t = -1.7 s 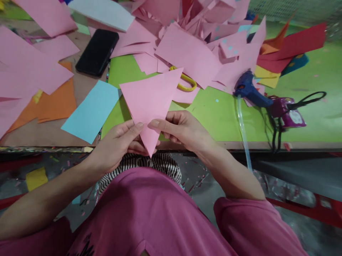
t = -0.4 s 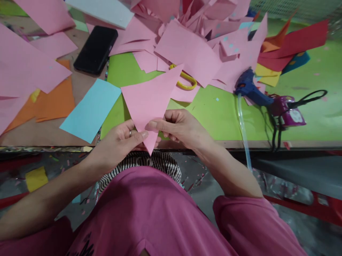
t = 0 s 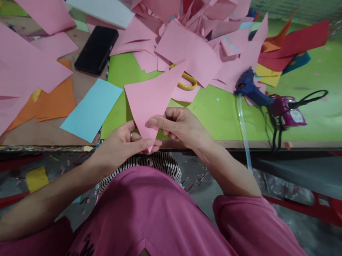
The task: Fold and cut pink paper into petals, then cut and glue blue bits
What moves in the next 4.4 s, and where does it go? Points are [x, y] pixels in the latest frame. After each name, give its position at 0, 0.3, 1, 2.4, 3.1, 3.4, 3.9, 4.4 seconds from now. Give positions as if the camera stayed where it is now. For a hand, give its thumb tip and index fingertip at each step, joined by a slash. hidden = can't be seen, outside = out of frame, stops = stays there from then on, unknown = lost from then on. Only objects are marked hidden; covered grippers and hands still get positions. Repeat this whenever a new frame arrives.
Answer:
pink folded paper triangle: [151, 102] [151, 101] [150, 104] [153, 132] [158, 110] [148, 106] [147, 108] [155, 108]
left hand: [158, 139]/[155, 124] [161, 142]/[155, 125] [161, 144]/[154, 158] [144, 125]/[127, 135] [125, 117]/[117, 120] [165, 150]/[160, 112] [138, 167]/[124, 116] [133, 138]/[130, 109]
right hand: [144, 120]/[161, 127] [144, 119]/[161, 127] [158, 105]/[167, 121] [140, 95]/[145, 92] [165, 70]/[167, 77] [160, 81]/[159, 86] stops

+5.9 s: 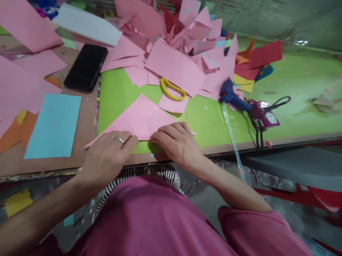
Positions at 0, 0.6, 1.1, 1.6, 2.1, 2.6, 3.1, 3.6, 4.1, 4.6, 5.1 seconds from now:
pink folded paper triangle: [142, 121] [142, 118] [143, 119] [140, 118] [140, 119] [140, 118] [140, 118] [141, 117] [141, 117] [142, 116] [155, 113]
left hand: [130, 142]/[134, 140] [127, 137]/[127, 140] [125, 132]/[121, 136] [116, 135]/[116, 135] [114, 133]/[109, 136] [103, 134]/[98, 142] [105, 142]/[129, 134] [139, 152]/[145, 133] [148, 161]/[145, 133] [151, 163]/[147, 132] [161, 169]/[148, 129]
right hand: [155, 139]/[152, 138] [153, 134]/[156, 136] [154, 134]/[161, 135] [163, 134]/[162, 134] [161, 131]/[166, 133] [162, 130]/[167, 132] [161, 129]/[167, 131] [165, 128]/[168, 131] [180, 128]/[185, 130] [172, 140]/[166, 128] [163, 142]/[159, 124]

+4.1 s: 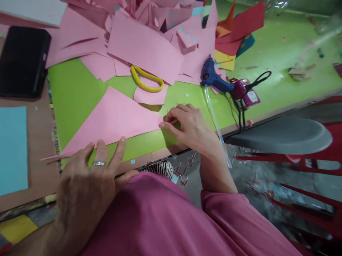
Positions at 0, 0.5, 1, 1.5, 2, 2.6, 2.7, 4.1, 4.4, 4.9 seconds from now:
pink folded paper triangle: [112, 119] [112, 119] [128, 112] [131, 111] [112, 120] [116, 121] [115, 120] [115, 114] [114, 114] [112, 114]
left hand: [130, 166]/[121, 137] [134, 167]/[123, 135] [146, 172]/[124, 131] [122, 178]/[97, 133] [143, 171]/[126, 135] [107, 154]/[117, 140] [101, 151]/[111, 140] [111, 155]/[111, 126] [139, 158]/[122, 127] [138, 161]/[124, 126]
right hand: [160, 123]/[166, 124] [151, 141]/[143, 127] [143, 143]/[134, 124] [147, 140]/[140, 123] [137, 152]/[131, 134] [148, 135]/[145, 131] [148, 132]/[146, 131] [136, 122]/[143, 123] [140, 120]/[148, 121] [131, 151]/[127, 131]

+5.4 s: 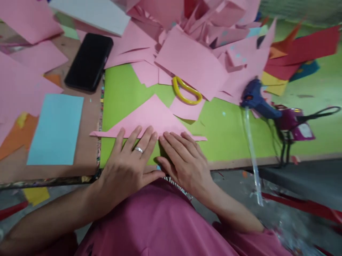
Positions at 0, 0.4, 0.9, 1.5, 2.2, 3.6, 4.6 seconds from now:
pink folded paper triangle: [153, 118] [152, 122] [154, 121] [152, 122] [148, 125] [139, 138] [140, 132]
left hand: [162, 167]/[157, 134] [126, 161]/[120, 127] [162, 170]/[159, 136] [157, 167]/[157, 136] [131, 154]/[141, 141] [124, 161]/[133, 152] [126, 137]/[120, 117]
right hand: [158, 158]/[157, 138] [159, 156]/[159, 137] [175, 154]/[172, 139] [157, 160]/[158, 138] [161, 156]/[156, 141] [159, 148]/[154, 142] [123, 103]/[130, 97]

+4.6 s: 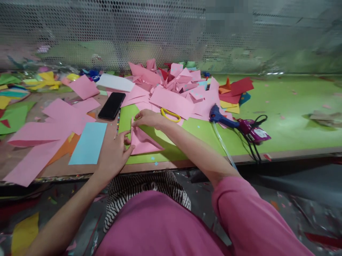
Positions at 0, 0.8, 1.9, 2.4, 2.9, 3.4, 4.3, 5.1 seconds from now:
pink folded paper triangle: [142, 142] [146, 145] [152, 144] [152, 143] [150, 145] [149, 143] [149, 125] [146, 128]
left hand: [133, 143]/[129, 132] [137, 135]/[134, 146] [144, 137]/[142, 144] [146, 139]/[140, 144] [139, 129]/[136, 130] [136, 129]/[133, 130] [120, 129]/[106, 129] unknown
right hand: [131, 124]/[135, 121] [134, 131]/[151, 136] [144, 125]/[145, 128] [142, 127]/[146, 132] [139, 133]/[145, 139] [140, 132]/[143, 138] [144, 143]/[140, 125] [171, 107]/[152, 120]

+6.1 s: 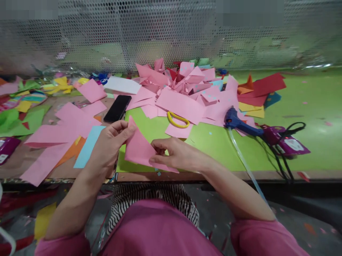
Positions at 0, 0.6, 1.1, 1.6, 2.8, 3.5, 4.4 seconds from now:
pink folded paper triangle: [139, 149] [136, 146] [131, 143] [130, 137] [144, 151] [151, 153] [151, 152]
left hand: [138, 127]/[133, 130] [127, 119]/[126, 121] [118, 115]/[117, 117] [122, 120]/[122, 125] [125, 117]/[126, 121] [143, 154]/[144, 142] [140, 141]/[139, 134]
right hand: [149, 159]/[160, 159] [145, 156]/[157, 157] [144, 155]/[151, 160] [146, 148]/[156, 153] [157, 159]/[169, 160] [165, 159]/[175, 161] [165, 160]/[176, 161]

